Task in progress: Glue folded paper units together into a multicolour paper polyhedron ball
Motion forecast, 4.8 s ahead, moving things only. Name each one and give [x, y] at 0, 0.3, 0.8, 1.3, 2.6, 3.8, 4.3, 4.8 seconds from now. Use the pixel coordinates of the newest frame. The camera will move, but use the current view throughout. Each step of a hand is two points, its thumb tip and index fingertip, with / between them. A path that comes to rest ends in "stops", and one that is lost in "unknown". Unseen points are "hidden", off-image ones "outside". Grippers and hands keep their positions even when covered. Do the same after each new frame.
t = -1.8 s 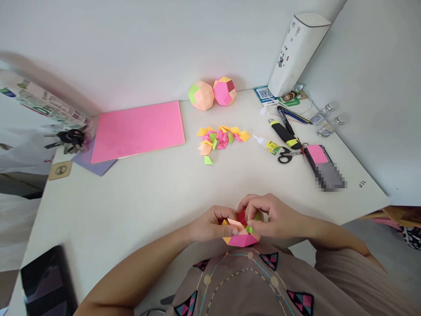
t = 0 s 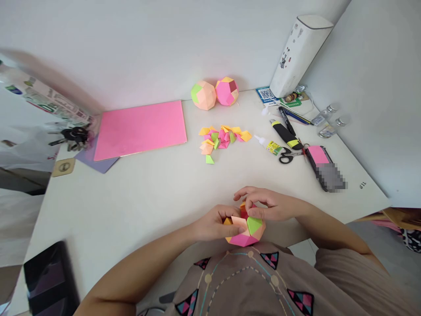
partly assembled multicolour paper ball: [245, 227] [243, 228] [242, 229] [239, 228] [237, 231] [237, 226] [236, 224] [231, 212]
left hand: [245, 230]/[239, 232] [246, 235]/[241, 233] [246, 235]/[237, 235] [245, 242]/[240, 235] [241, 240]/[238, 236] [243, 225]/[242, 225] [241, 220]/[236, 223] [231, 204]/[230, 210]
right hand: [248, 214]/[249, 220] [246, 221]/[251, 225] [245, 225]/[249, 230] [243, 221]/[244, 227] [240, 216]/[241, 224] [240, 210]/[230, 207] [241, 211]/[231, 198] [232, 237]/[231, 189]

